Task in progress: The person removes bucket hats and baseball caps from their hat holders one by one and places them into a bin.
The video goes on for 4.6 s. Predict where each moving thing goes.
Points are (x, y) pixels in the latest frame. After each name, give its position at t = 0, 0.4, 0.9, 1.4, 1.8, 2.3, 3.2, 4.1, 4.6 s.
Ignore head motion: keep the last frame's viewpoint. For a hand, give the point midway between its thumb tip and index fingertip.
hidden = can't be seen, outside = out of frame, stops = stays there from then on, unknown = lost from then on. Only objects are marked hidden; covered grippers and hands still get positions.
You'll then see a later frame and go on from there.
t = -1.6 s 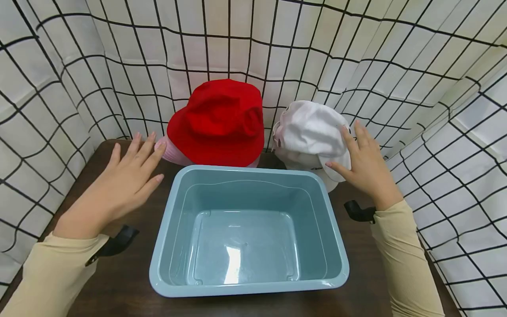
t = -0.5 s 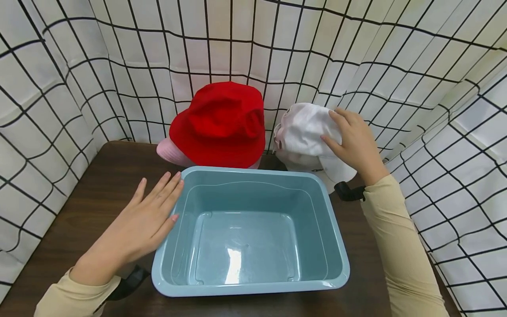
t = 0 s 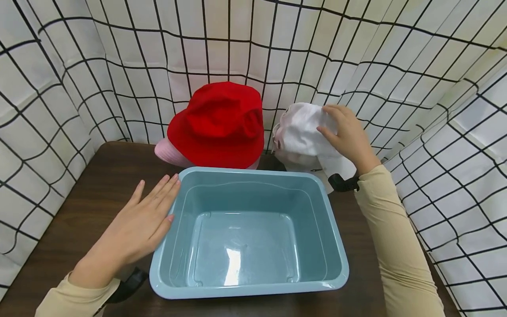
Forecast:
right hand: (311, 118) (310, 116) (308, 118) (311, 117) (315, 116) (308, 121) (324, 116) stops

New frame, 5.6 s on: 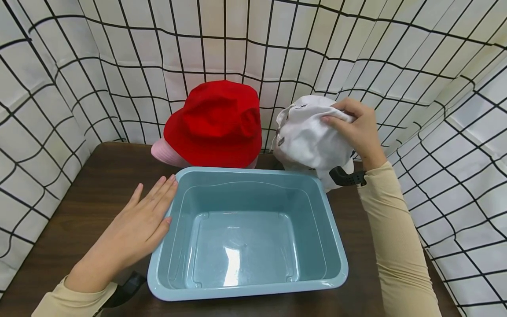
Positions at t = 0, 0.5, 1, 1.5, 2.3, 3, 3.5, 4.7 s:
white NY baseball cap: (314, 137) (310, 146) (303, 159) (289, 182) (275, 204) (262, 215) (259, 218) (248, 237)
right hand: (316, 117) (307, 123) (297, 133) (274, 153) (251, 175) (231, 190) (219, 199) (199, 224)

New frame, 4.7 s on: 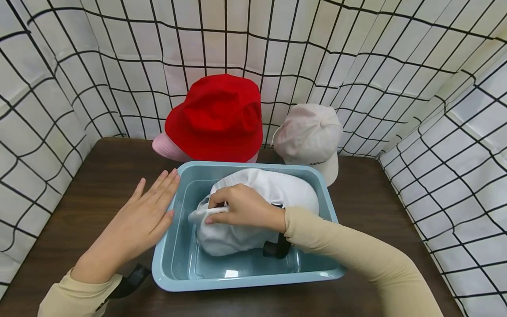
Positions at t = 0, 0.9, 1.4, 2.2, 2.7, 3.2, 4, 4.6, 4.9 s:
white NY baseball cap: (250, 231) (238, 244) (238, 245) (238, 245) (245, 241) stops
right hand: (201, 218) (207, 228) (207, 231) (202, 232) (203, 217) (211, 209) (238, 189) (260, 177) (270, 172)

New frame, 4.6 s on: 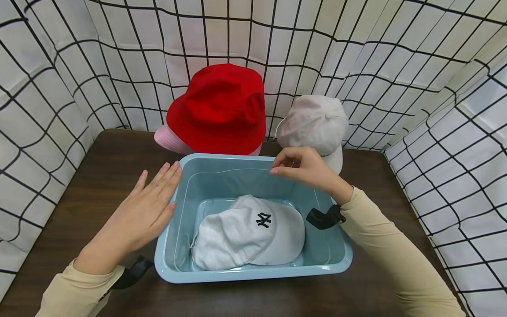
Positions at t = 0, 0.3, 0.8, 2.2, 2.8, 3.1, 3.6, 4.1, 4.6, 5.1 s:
right hand: (263, 171) (273, 166) (290, 152) (326, 125) (329, 118) (328, 116) stops

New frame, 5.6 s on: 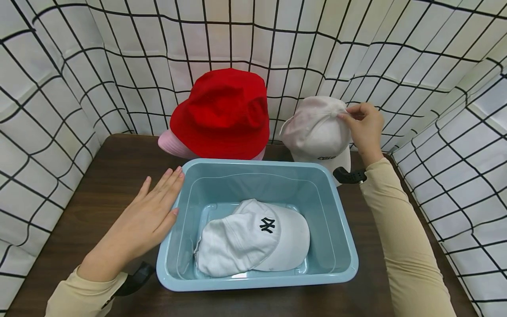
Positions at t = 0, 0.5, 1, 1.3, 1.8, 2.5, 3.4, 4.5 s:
cream Colorado baseball cap: (318, 135) (324, 135) (328, 127) (329, 129) (329, 130) (331, 128) (346, 121) (355, 124)
right hand: (332, 114) (340, 110) (345, 100) (345, 100) (339, 101) (349, 101) (379, 93) (391, 81)

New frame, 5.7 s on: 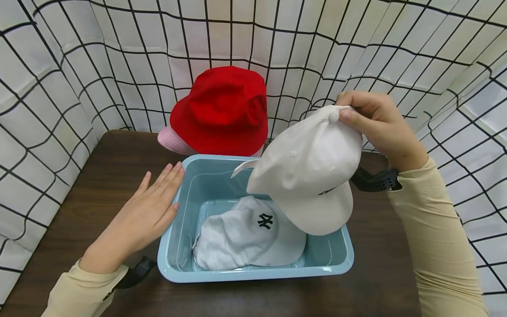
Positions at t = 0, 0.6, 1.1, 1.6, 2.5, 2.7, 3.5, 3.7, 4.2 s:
cream Colorado baseball cap: (311, 169) (284, 201) (274, 216) (262, 228) (250, 237) (248, 235) (245, 236) stops
right hand: (326, 119) (278, 156) (242, 181) (225, 205) (233, 217) (230, 213) (216, 210) (214, 207) (208, 207)

